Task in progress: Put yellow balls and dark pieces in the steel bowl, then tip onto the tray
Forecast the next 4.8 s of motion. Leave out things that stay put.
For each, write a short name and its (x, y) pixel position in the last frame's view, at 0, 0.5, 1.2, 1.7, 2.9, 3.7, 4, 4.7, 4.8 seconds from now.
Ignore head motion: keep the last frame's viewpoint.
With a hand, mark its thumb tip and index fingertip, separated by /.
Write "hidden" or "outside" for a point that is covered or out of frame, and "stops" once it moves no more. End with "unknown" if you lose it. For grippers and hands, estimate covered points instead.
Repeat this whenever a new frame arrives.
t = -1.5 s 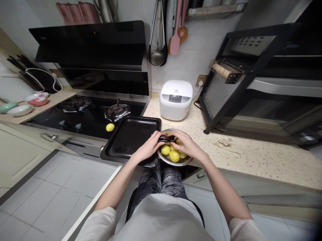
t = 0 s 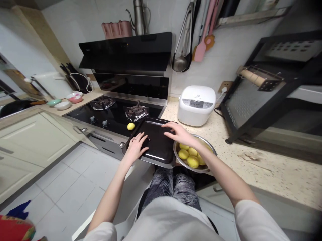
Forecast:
steel bowl: (195, 153) (194, 152) (189, 136) (167, 124) (161, 119) (193, 121) (199, 148) (195, 155) (196, 154)
yellow ball: (193, 161) (192, 161) (187, 145) (171, 135) (166, 137) (164, 141) (164, 142) (185, 148) (188, 150)
yellow ball: (183, 154) (183, 154) (179, 139) (165, 131) (159, 131) stops
yellow ball: hidden (201, 160) (196, 142) (175, 130) (168, 131) (172, 134) stops
yellow ball: hidden (192, 152) (188, 136) (169, 125) (163, 127) (164, 131) stops
yellow ball: hidden (183, 145) (180, 131) (162, 123) (157, 125) stops
yellow ball: hidden (201, 151) (198, 134) (173, 122) hidden (169, 124) stops
yellow ball: hidden (191, 144) (189, 128) (167, 118) (161, 121) (149, 121) stops
left hand: (147, 147)/(148, 136) (152, 135)/(156, 137) (159, 145)/(161, 135) (176, 143)/(163, 121) (173, 138)/(152, 122) (164, 146)/(165, 138) (165, 145)/(165, 139) (188, 153)/(186, 143) (192, 156)/(189, 146)
right hand: (165, 133)/(161, 128) (208, 145)/(206, 141) (205, 132)/(202, 134) (177, 120)/(175, 118) (169, 119)/(165, 114) (211, 121)/(208, 118) (218, 146)/(217, 146) (216, 149)/(216, 151) (217, 150)/(216, 147)

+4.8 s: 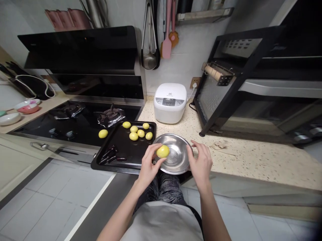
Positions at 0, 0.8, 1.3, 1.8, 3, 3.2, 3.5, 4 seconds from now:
yellow ball: (163, 151) (171, 152) (173, 154) (171, 151) stops
left hand: (166, 157)/(163, 147) (167, 162)/(173, 156) (167, 162)/(172, 157) (167, 162)/(171, 157) (167, 163)/(172, 157) (164, 160)/(168, 150) (135, 141)/(137, 132) (135, 140)/(135, 135)
right hand: (188, 146)/(188, 143) (172, 156)/(168, 147) (173, 159)/(170, 148) (171, 154)/(168, 148) (171, 156)/(168, 146) (171, 156)/(168, 146) (174, 157)/(172, 147) (176, 159)/(172, 153)

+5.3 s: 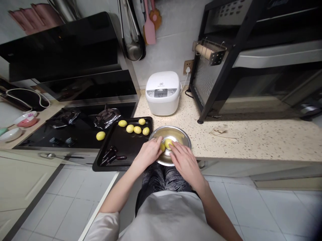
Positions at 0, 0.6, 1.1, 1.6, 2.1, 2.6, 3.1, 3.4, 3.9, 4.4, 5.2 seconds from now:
yellow ball: (169, 144) (169, 142) (171, 145) (174, 149) (172, 157) stops
yellow ball: (163, 147) (165, 151) (163, 146) (164, 149) (162, 156) stops
yellow ball: (146, 131) (146, 131) (146, 131) (146, 131) (146, 131) (147, 131) (148, 130) (170, 150) (175, 142) (172, 147) (166, 144)
left hand: (158, 147)/(162, 142) (167, 156)/(165, 147) (163, 146)/(163, 147) (164, 153)/(166, 145) (165, 160)/(169, 155) (145, 135)/(150, 130) (148, 135)/(152, 127) (169, 155)/(175, 144) (169, 163)/(171, 154) (170, 163)/(172, 154) (160, 154)/(164, 147)
right hand: (171, 153)/(167, 145) (170, 145)/(165, 138) (175, 149)/(167, 142) (177, 153)/(170, 146) (174, 159)/(167, 157) (176, 157)/(170, 154) (182, 153)/(175, 151) (171, 155)/(170, 144) (179, 146)/(171, 138) (182, 148)/(172, 145) (178, 148)/(169, 146)

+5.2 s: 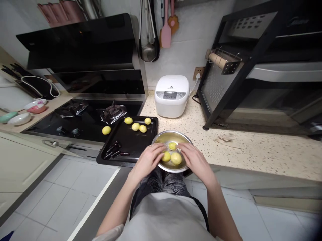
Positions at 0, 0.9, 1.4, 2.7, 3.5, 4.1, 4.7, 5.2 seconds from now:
yellow ball: (143, 129) (145, 129) (165, 145) stops
yellow ball: (135, 127) (135, 127) (135, 127) (151, 126) (159, 129) (181, 148) (181, 146) (179, 144)
left hand: (164, 154)/(169, 148) (143, 130)/(148, 126) (165, 146)/(170, 143) (147, 131)/(153, 125) (158, 133)/(159, 126) (174, 150)/(179, 142) (168, 144)/(175, 144) (170, 146)/(175, 138)
right hand: (183, 151)/(174, 148) (186, 157)/(179, 155) (185, 157)/(177, 155) (183, 158)/(176, 155) (185, 156)/(178, 151) (179, 152)/(180, 144) (181, 149)/(177, 142) (182, 146)/(177, 140)

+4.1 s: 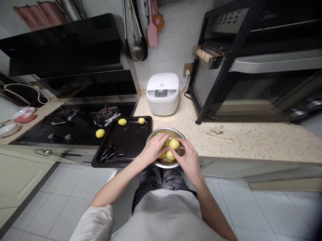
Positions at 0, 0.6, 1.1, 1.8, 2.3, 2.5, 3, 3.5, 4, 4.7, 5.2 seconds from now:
yellow ball: (141, 120) (141, 120) (141, 120) (142, 121) (142, 121) (146, 121) (166, 145) stops
left hand: (168, 147)/(172, 139) (163, 142)/(170, 141) (165, 143)/(169, 135) (145, 125)/(150, 119) (141, 124)/(146, 121) (146, 123)/(150, 119) (165, 148)/(171, 143) (165, 149)/(169, 145) (167, 151)/(169, 148) (127, 125)/(129, 118) (130, 124)/(131, 119)
right hand: (172, 148)/(174, 141) (175, 146)/(171, 138) (176, 142)/(171, 137) (179, 144)/(171, 139) (177, 143)/(173, 142) (176, 146)/(172, 142) (176, 149)/(172, 143) (175, 150)/(172, 142) (173, 153)/(169, 149) (176, 155)/(172, 150) (179, 154)/(175, 150)

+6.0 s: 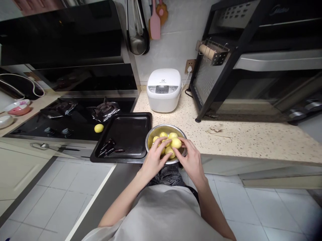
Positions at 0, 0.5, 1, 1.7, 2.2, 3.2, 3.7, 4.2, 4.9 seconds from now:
single dark piece: (119, 151) (119, 151) (119, 151) (119, 151) (119, 151) (143, 143) (160, 142) (157, 141) (157, 141)
left hand: (171, 153)/(173, 141) (170, 169)/(166, 139) (171, 169)/(167, 140) (170, 168)/(172, 148) (147, 147)/(148, 133) (145, 142)/(148, 142) (161, 142)/(165, 141) (138, 139)/(142, 137) (113, 142)/(114, 138)
right hand: (175, 147)/(176, 140) (181, 147)/(175, 140) (180, 147)/(173, 142) (182, 147)/(173, 144) (184, 143)/(180, 137) (175, 152)/(171, 150) (175, 151)/(171, 151) (174, 153)/(172, 150) (172, 153)/(169, 151)

